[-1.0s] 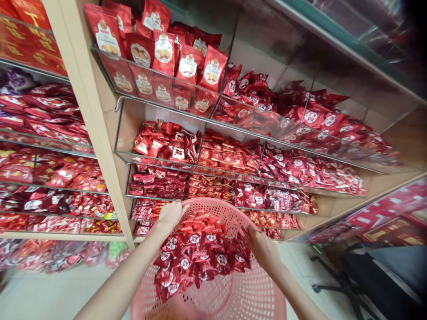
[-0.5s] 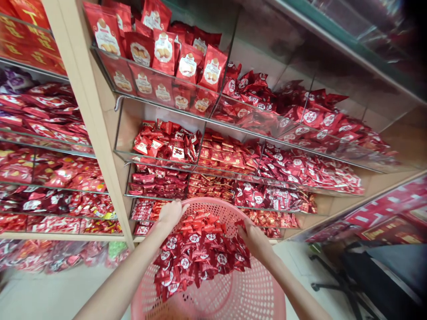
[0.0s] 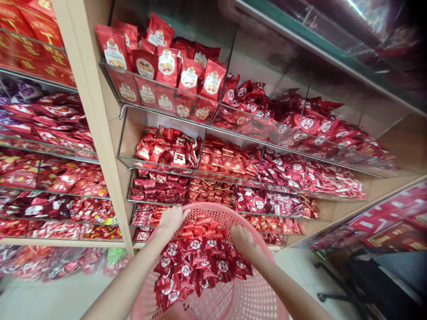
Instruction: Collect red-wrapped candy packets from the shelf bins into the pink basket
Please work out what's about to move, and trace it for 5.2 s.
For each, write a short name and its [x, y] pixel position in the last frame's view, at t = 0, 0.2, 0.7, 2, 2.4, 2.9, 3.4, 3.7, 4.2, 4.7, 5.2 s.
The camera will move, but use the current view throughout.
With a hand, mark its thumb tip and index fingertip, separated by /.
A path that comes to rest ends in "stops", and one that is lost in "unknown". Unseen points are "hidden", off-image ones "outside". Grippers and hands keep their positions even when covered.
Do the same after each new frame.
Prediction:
pink plastic basket: [208, 274] [208, 272] [208, 261] [213, 223] [213, 219] stops
right hand: [235, 234]/[234, 234] [233, 235]/[233, 235] [235, 235]/[231, 238] [279, 95]/[283, 95] [246, 98]/[247, 99] [254, 108]/[264, 107] [251, 114]/[265, 114] [251, 97]/[262, 99] [238, 101]/[249, 100] [259, 92]/[267, 96] [263, 98]/[270, 103]

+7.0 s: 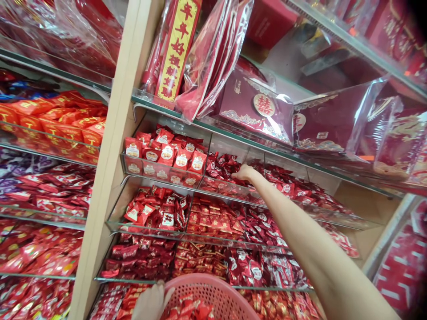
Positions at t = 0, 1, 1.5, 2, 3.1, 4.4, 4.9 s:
pink plastic basket: [206, 302] [206, 311] outside outside outside outside outside
handful of red candy packets: hidden [251, 165] [245, 218] outside hidden hidden hidden
left hand: [169, 288]/[161, 284] [170, 286]/[162, 287] [174, 287]/[163, 291] [175, 288]/[164, 292] [173, 287]/[160, 297] stops

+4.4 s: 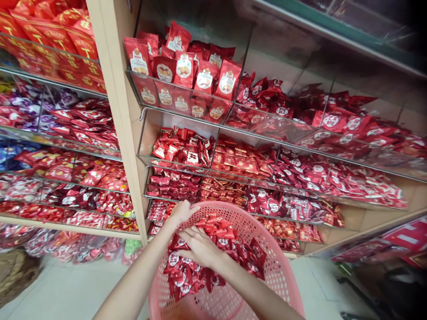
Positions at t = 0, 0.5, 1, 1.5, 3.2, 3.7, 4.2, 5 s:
pink plastic basket: [224, 269] [213, 263] [221, 269] [239, 286] [320, 279] [317, 280] [301, 269] [290, 253]
left hand: [199, 207]/[190, 211] [200, 206]/[189, 211] [207, 214]/[197, 217] [221, 224]/[209, 228] [259, 264]/[253, 267] [259, 299]/[255, 316] unknown
right hand: [177, 254]/[177, 237] [234, 209]/[236, 203] [256, 222]/[256, 229] [270, 236]/[272, 239] [370, 268]/[352, 249] [348, 248]/[327, 232] [331, 241]/[311, 226] [318, 232]/[302, 223]

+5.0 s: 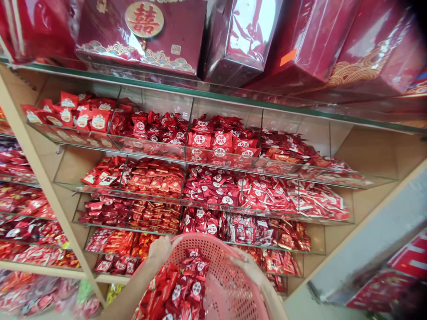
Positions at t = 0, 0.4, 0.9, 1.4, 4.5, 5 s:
pink plastic basket: [204, 286] [203, 282] [202, 282] [200, 289] [198, 305] [198, 308]
right hand: [232, 257]/[226, 248] [240, 245]/[238, 244] [218, 199]/[215, 185] [215, 186]/[214, 186] [211, 295]/[217, 299] unknown

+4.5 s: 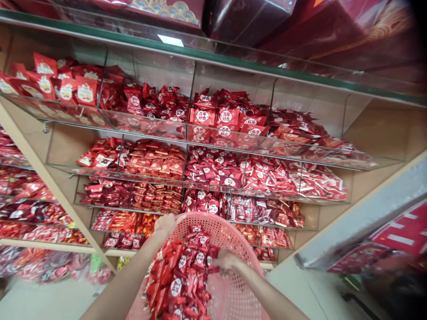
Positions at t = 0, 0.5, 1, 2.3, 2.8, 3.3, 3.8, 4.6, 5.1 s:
pink plastic basket: [200, 274] [201, 276] [203, 261] [205, 256] [204, 260] [202, 274] [201, 274] [202, 268] [205, 262]
dark red candy packet with white label: hidden hidden hidden [212, 169] [209, 172] [218, 224] [220, 263] [223, 263] [226, 262]

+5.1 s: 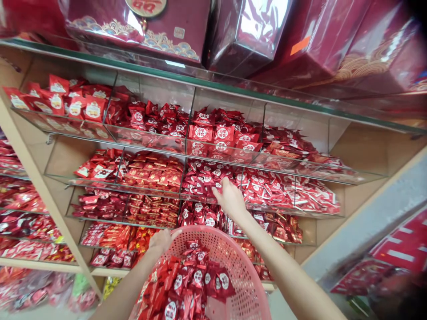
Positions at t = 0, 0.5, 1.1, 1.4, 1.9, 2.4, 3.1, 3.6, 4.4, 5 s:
pink plastic basket: [202, 281] [200, 273] [200, 272] [200, 270] [200, 268] [201, 271] [200, 273] [199, 279] [197, 296] [197, 297]
dark red candy packet with white label: hidden hidden hidden hidden hidden hidden [203, 175] [206, 178] [215, 257] [217, 257]
right hand: [214, 189]/[221, 184] [206, 190]/[217, 178] [216, 175]/[221, 170] [218, 174]/[221, 169] [216, 177]/[217, 170] [211, 171]/[217, 173] [200, 172]/[208, 170] [204, 171]/[211, 171] [215, 263]/[219, 254] [215, 261]/[221, 251]

